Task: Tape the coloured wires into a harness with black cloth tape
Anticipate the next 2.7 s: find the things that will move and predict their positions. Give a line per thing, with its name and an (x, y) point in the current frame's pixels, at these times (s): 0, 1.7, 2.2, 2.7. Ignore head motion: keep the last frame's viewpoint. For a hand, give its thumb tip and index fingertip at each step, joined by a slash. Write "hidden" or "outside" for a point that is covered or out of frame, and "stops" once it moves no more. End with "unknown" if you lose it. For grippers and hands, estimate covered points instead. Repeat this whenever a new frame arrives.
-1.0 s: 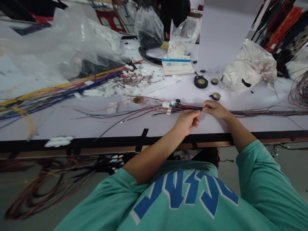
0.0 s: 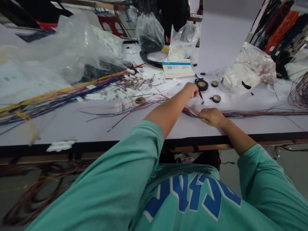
bundle of coloured wires with connectors: (200, 116) (204, 114) (206, 116) (208, 108)
strip of black cloth tape: (201, 96) (21, 161) hidden hidden
left hand: (198, 92)/(200, 89) (17, 158)/(12, 167) unknown
right hand: (201, 118)/(199, 119) (203, 118)/(206, 116) (210, 121)/(204, 111) (209, 110)/(211, 111)

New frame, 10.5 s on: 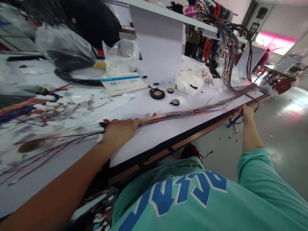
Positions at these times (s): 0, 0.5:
bundle of coloured wires with connectors: (176, 115) (165, 115)
left hand: (132, 124)/(135, 124) (115, 128)/(118, 129)

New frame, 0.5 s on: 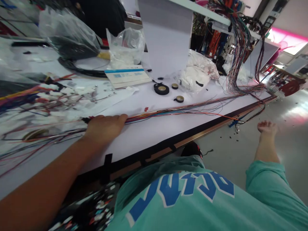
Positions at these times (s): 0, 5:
bundle of coloured wires with connectors: (168, 112) (174, 107)
left hand: (118, 122)/(121, 123) (120, 117)/(114, 113)

